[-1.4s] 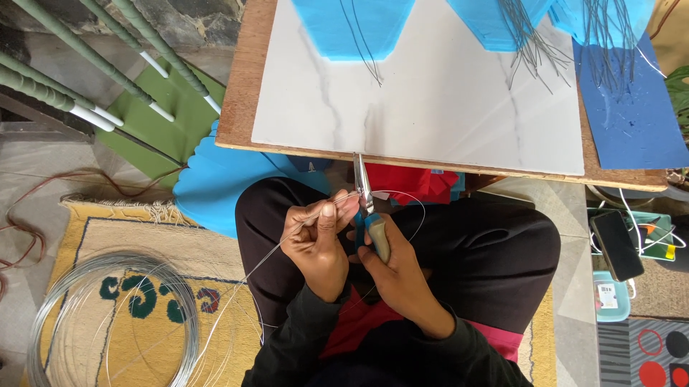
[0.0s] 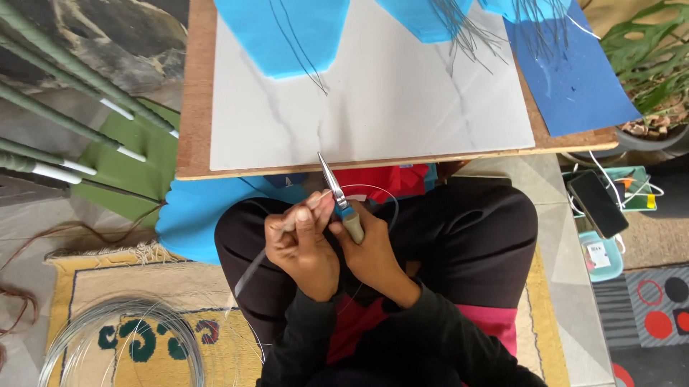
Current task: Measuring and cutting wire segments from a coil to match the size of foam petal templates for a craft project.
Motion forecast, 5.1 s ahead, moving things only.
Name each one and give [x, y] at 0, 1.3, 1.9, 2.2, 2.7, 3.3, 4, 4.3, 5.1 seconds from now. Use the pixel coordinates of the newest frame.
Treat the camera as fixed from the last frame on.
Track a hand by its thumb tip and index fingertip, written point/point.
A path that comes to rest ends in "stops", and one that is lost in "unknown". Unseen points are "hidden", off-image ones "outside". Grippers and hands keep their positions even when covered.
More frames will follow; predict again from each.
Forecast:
blue and grey needle-nose pliers: [343, 209] [344, 209] [338, 227] [321, 244] [390, 203] [394, 92] stops
cut piece of thin wire: hidden hidden hidden hidden [314, 196] [337, 185] [343, 171] [343, 176] outside
thin guide wire piece: [289, 224] [286, 223] [305, 233] [292, 224] [303, 204] [308, 162] [327, 161] [351, 190] [322, 193]
long coiled silver wire: [394, 204] [395, 205] [368, 213] [348, 212] [349, 244] [361, 246] [370, 249] [370, 258] [353, 264]
left hand: [301, 207]/[302, 215] [298, 208]/[298, 217] [359, 210]/[366, 199] [310, 306]/[345, 208] [340, 218]/[340, 220] [366, 216]/[363, 221] [375, 224]/[372, 231] [373, 230]/[370, 236] [354, 237]/[352, 240]
right hand: [327, 218]/[334, 227] [337, 218]/[341, 226] [335, 248]/[347, 281] [337, 284]/[312, 230] [393, 239]/[386, 228] [400, 114]/[410, 98] [339, 139]/[318, 141] [316, 152]/[312, 162] outside

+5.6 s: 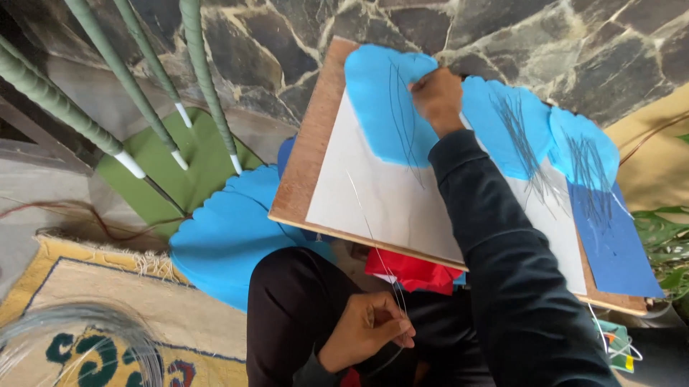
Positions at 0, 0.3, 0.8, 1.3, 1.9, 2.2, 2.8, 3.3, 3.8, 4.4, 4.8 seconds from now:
thin guide wire piece: [382, 263] [386, 263] [420, 282] [437, 299] [454, 297] [449, 295] [452, 297] [453, 297] [456, 305] [455, 285] [460, 284]
long coiled silver wire: [403, 344] [393, 301] [404, 290] [404, 288] [425, 311] [413, 300] [418, 291] [440, 295] [444, 306] [453, 288] [458, 287]
left hand: [404, 324]/[397, 326] [394, 316]/[390, 316] [411, 327]/[406, 331] [406, 347]/[402, 352] [403, 345]/[411, 339] [392, 345]/[401, 344] [391, 353]/[400, 347] [393, 358]/[401, 354] [387, 370]/[396, 367] [454, 296]/[456, 289] [455, 296]/[459, 288]
right hand: [420, 86]/[421, 92] [430, 179]/[406, 168] [420, 299]/[413, 289] [461, 271]/[458, 259] [490, 257]/[488, 246] [490, 254]/[487, 242] [484, 254]/[486, 242] [487, 256]/[487, 243] [498, 258]/[494, 243] [466, 275]/[461, 263] [479, 271]/[468, 258]

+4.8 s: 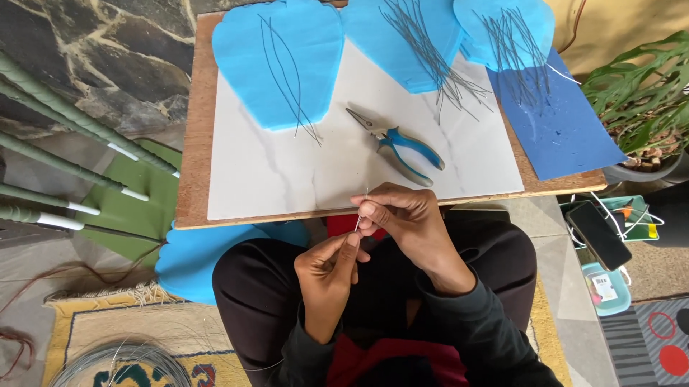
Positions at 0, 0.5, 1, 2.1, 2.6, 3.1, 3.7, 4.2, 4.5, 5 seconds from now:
blue and grey needle-nose pliers: [389, 137] [389, 137] [389, 137] [389, 137] [389, 137] [389, 137] [389, 137] [389, 137] [389, 137] [387, 187]
thin guide wire piece: [356, 228] [356, 228] [358, 226] [370, 216] [356, 213] [340, 200] [347, 137] [294, 254] [261, 269] [209, 282]
long coiled silver wire: [355, 231] [353, 231] [356, 232] [361, 227] [336, 257] [323, 290] [379, 164] [371, 238] [364, 266] [340, 254]
left hand: [357, 241]/[364, 231] [355, 239]/[364, 232] [359, 237]/[369, 234] [343, 260]/[351, 258] [328, 281]/[338, 272] [327, 258]/[335, 250] [328, 127]/[320, 132] [317, 242]/[318, 245] [287, 257]/[292, 259] [259, 251]/[263, 250]
right hand: [364, 210]/[354, 200] [361, 214]/[351, 204] [364, 212]/[354, 209] [397, 150]/[394, 153] [386, 105]/[383, 107] [413, 92]/[410, 90] [401, 209]/[398, 170] [411, 240]/[385, 235] [383, 203]/[390, 195] [389, 204]/[387, 221]

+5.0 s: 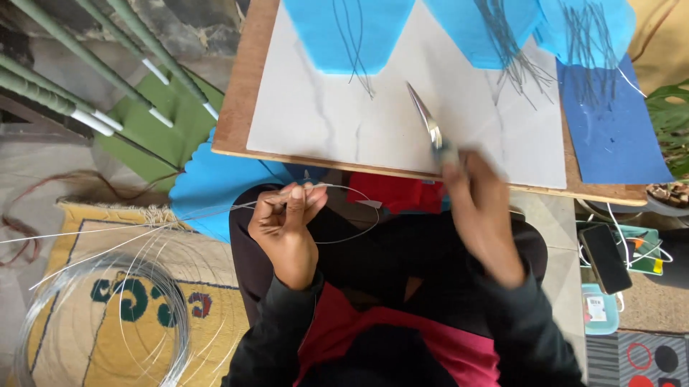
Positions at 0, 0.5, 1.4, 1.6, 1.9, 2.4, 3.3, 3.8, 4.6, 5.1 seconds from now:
blue and grey needle-nose pliers: [442, 151] [353, 231] [347, 214] [350, 209] [367, 191] [402, 137] [401, 115] [390, 114] [399, 127] [401, 134]
thin guide wire piece: [242, 206] [236, 222] [237, 237] [242, 237] [254, 216] [292, 139] [310, 107] [307, 110] [301, 105] [295, 118]
long coiled silver wire: [375, 210] [377, 203] [381, 203] [379, 196] [392, 188] [387, 112] [386, 91] [382, 90] [293, 179] [296, 187]
left hand: [296, 188]/[299, 189] [300, 198]/[297, 198] [301, 200]/[303, 201] [305, 196]/[308, 198] [322, 176]/[325, 180] [353, 111]/[356, 116] [348, 89]/[349, 95] [345, 87]/[345, 95] [389, 163]/[393, 143] [367, 174]/[365, 166]
right hand: [442, 167]/[431, 185] [356, 273]/[358, 265] [341, 243]/[342, 245] [340, 233]/[349, 228] [345, 214]/[353, 221] [379, 146]/[380, 154] [381, 129]/[381, 152] [374, 134]/[376, 139] [385, 145]/[376, 166] [384, 177]/[384, 168]

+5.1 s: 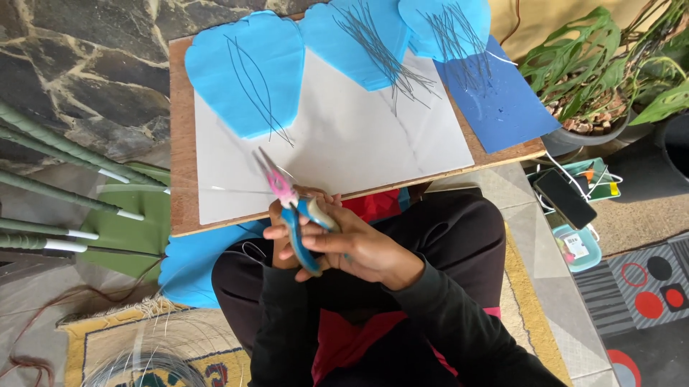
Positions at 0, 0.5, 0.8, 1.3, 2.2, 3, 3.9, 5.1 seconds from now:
blue and grey needle-nose pliers: [291, 202] [356, 130] [351, 125] [348, 130] stops
cut piece of thin wire: [242, 191] [289, 210] [296, 198] [298, 188] [270, 193] [247, 82] [252, 102] [252, 102]
thin guide wire piece: [231, 190] [284, 206] [289, 188] [293, 180] [268, 216] [262, 222] [333, 236] [333, 224]
long coiled silver wire: [253, 250] [240, 269] [322, 265] [327, 265] [299, 276] [290, 282] [272, 233] [327, 234]
left hand: [313, 216]/[311, 208] [324, 224]/[322, 229] [338, 229]/[337, 234] [339, 231]/[337, 237] [302, 234]/[306, 240] [305, 253]/[303, 258] [277, 242]/[257, 219] [319, 251]/[321, 239]
right hand: [298, 235]/[301, 224] [355, 148]/[364, 146] [351, 144]/[365, 134] [334, 149]/[346, 138] [267, 158]/[267, 162] [258, 82]/[266, 82] [312, 213]/[309, 212] [323, 177]/[322, 184]

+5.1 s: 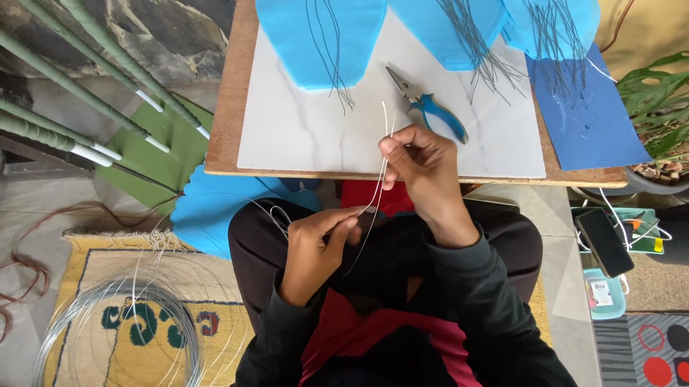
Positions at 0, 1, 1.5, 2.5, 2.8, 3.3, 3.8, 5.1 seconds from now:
thin guide wire piece: [380, 193] [383, 181] [382, 179] [440, 168] [453, 166] [423, 179] [330, 222] [303, 297]
long coiled silver wire: [371, 202] [376, 189] [378, 188] [401, 197] [403, 198] [386, 195] [298, 183] [262, 169]
left hand: [358, 218]/[364, 206] [367, 202]/[374, 200] [372, 197]/[379, 196] [311, 204]/[313, 185] [347, 228]/[355, 217] [344, 213]/[342, 204] [342, 213]/[335, 205] [340, 233]/[341, 206]
right hand: [384, 141]/[380, 149] [392, 144]/[390, 150] [390, 147]/[387, 146] [483, 98]/[481, 98] [499, 98]/[499, 98] [491, 123]/[487, 123] [361, 191]/[366, 188] [328, 193]/[328, 191]

